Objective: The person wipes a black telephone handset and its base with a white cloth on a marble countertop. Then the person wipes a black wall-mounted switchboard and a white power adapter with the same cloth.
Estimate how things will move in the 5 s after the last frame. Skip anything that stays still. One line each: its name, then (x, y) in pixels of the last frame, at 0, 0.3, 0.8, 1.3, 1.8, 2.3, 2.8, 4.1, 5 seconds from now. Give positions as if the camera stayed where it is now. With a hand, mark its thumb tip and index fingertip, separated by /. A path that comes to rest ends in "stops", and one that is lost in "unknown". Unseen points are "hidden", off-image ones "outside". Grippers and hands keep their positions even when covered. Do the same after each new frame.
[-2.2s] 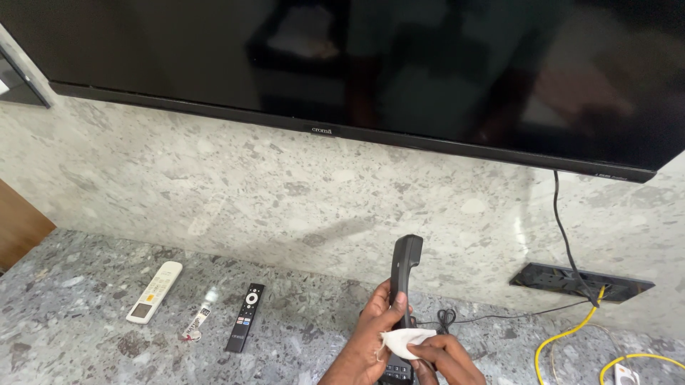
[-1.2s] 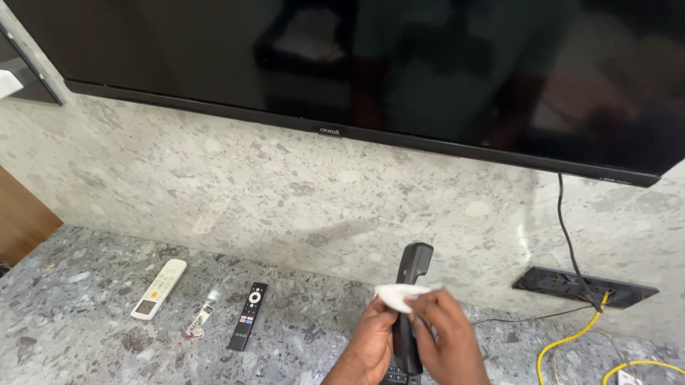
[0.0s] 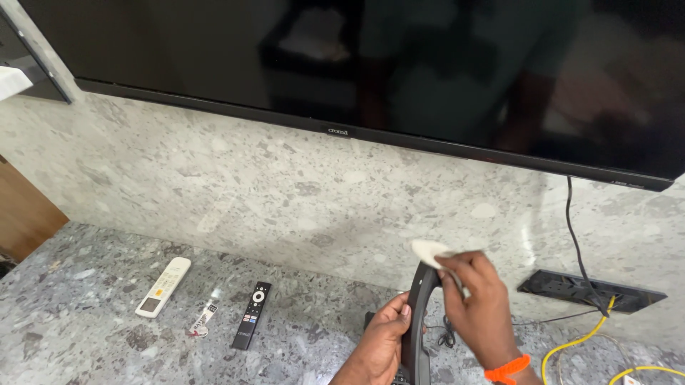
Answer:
black telephone handset: (416, 325) (412, 300) (407, 304) (422, 321) (426, 325) (420, 323) (412, 324) (424, 324) (407, 305)
white cloth: (431, 252) (406, 314) (405, 346) (445, 242) (438, 251) (418, 277) (416, 307) (417, 259) (408, 319)
left hand: (411, 307)/(423, 297) (408, 302)/(416, 284) (398, 296)/(411, 286) (415, 310)/(427, 300) (424, 315)/(425, 305) (402, 302)/(419, 296) (379, 293)/(413, 287) (413, 304)/(419, 299) (374, 292)/(409, 286)
right hand: (445, 274)/(440, 259) (424, 337)/(414, 320) (422, 365)/(413, 352) (459, 262)/(456, 249) (454, 267)/(450, 255) (437, 296)/(431, 281) (429, 329)/(420, 315) (435, 272)/(427, 263) (413, 341)/(409, 330)

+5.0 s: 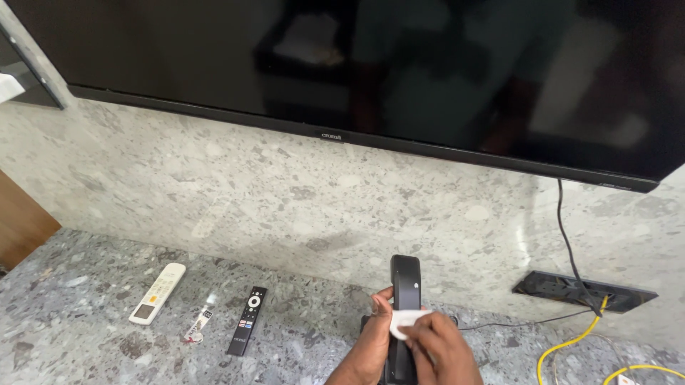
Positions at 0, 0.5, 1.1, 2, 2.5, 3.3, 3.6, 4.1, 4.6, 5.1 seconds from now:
black telephone handset: (406, 308) (417, 338) (407, 320) (395, 317) (387, 312) (386, 313) (385, 314) (379, 318) (355, 348) (343, 367)
white cloth: (407, 322) (414, 270) (406, 347) (397, 353) (397, 363) (419, 347) (400, 354) (436, 347) (421, 365) (394, 353)
left hand: (373, 295)/(407, 288) (394, 302)/(420, 296) (374, 295)/(407, 290) (354, 290)/(399, 286) (359, 290)/(390, 291) (383, 302)/(386, 294) (382, 303)/(383, 293) (396, 321)/(383, 301) (367, 361)/(358, 340) (355, 378)/(343, 358)
right hand: (411, 344)/(407, 333) (431, 288)/(425, 277) (412, 370)/(409, 357) (410, 380)/(397, 367) (410, 384)/(399, 373) (425, 360)/(423, 353) (408, 370)/(407, 359) (444, 360)/(443, 355) (423, 372)/(426, 368) (400, 367)/(401, 360)

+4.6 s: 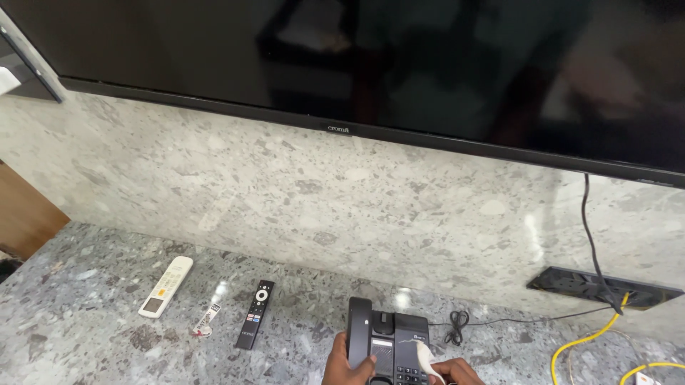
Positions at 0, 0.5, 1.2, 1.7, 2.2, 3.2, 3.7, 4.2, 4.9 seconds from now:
black telephone handset: (359, 344) (348, 363) (352, 339) stops
white cloth: (426, 361) (398, 349) (392, 329) (396, 314) (374, 295) (373, 310) (373, 302) (376, 297) (369, 304)
left hand: (371, 358)/(361, 336) (360, 374)/(347, 353) (360, 340)/(342, 326) (377, 352)/(358, 307) outside/(366, 318) stops
right hand: (429, 369)/(432, 364) (404, 363)/(406, 356) (396, 341)/(399, 335) (399, 324)/(401, 317) (381, 305)/(378, 298) (384, 315)/(377, 311) (386, 310)/(377, 305) (389, 304)/(382, 298) (377, 312)/(372, 307)

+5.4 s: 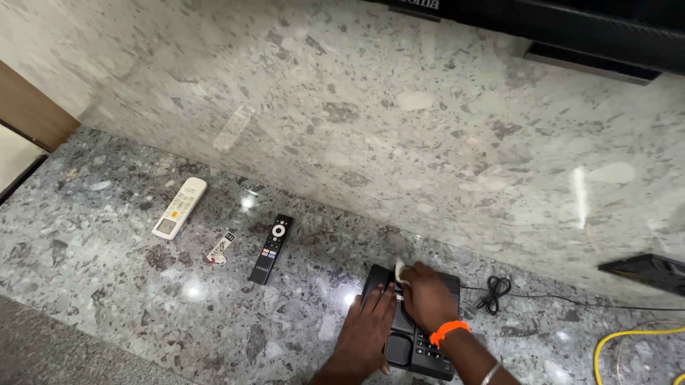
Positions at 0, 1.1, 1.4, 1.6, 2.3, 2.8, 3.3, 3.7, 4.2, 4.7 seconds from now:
white cloth: (401, 273) (404, 301) (398, 312) (397, 328) (394, 343) (394, 355) (387, 355) (387, 359) (393, 343) (438, 302)
right hand: (406, 287)/(403, 278) (413, 321)/(405, 310) (404, 332)/(396, 320) (407, 347)/(397, 338) (403, 358)/(398, 349) (400, 375)/(397, 365) (388, 373)/(389, 367) (396, 376)/(395, 371) (402, 358)/(397, 349) (451, 318)/(449, 309)

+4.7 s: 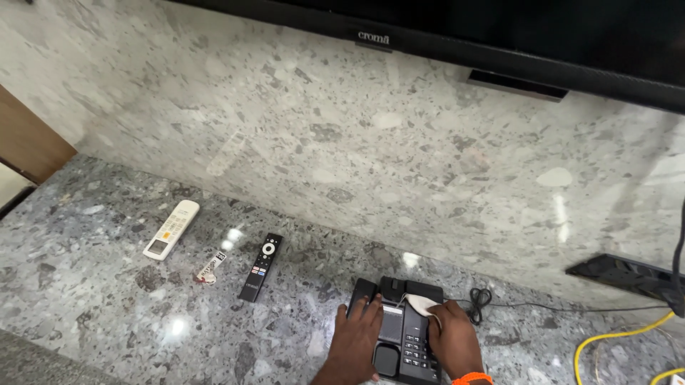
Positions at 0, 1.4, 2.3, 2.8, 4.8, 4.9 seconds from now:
black telephone handset: (355, 322) (355, 322) (355, 322) (355, 322) (363, 305) (377, 307)
white cloth: (422, 305) (424, 292) (415, 308) (404, 347) hidden (447, 341)
left hand: (374, 379)/(379, 305) (370, 378)/(375, 309) (369, 375)/(375, 306) (368, 380)/(375, 307) (373, 296)/(365, 286) (386, 293)/(385, 287)
right hand: (433, 319)/(431, 311) (435, 307)/(431, 299) (429, 321)/(421, 311) (420, 366)/(411, 354) unknown

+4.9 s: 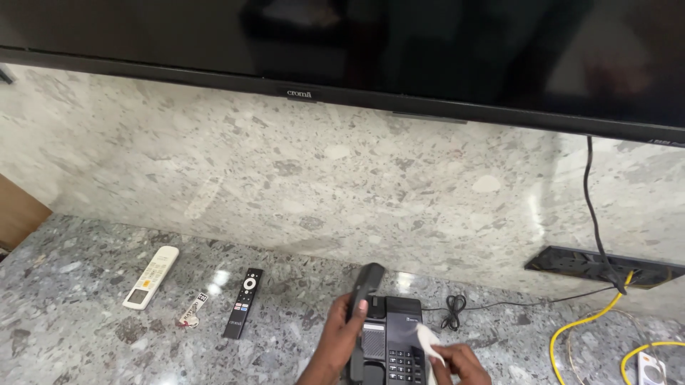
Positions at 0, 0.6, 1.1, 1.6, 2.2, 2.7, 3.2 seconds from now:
black telephone handset: (358, 319) (397, 328) (393, 330) (396, 332) (383, 320) (387, 324) (378, 319)
white cloth: (429, 344) (411, 285) (400, 278) (405, 280) (393, 346) (388, 357) (376, 366)
left hand: (364, 304)/(364, 299) (381, 309)/(406, 321) (376, 312)/(401, 320) (378, 314)/(404, 318) (366, 305)/(394, 306) (371, 309)/(398, 309) (361, 305)/(387, 305)
right hand: (434, 358)/(433, 349) (417, 303)/(416, 290) (410, 298)/(408, 285) (417, 300)/(414, 287) (407, 358)/(398, 351) (406, 364)/(397, 357) (385, 376)/(379, 368)

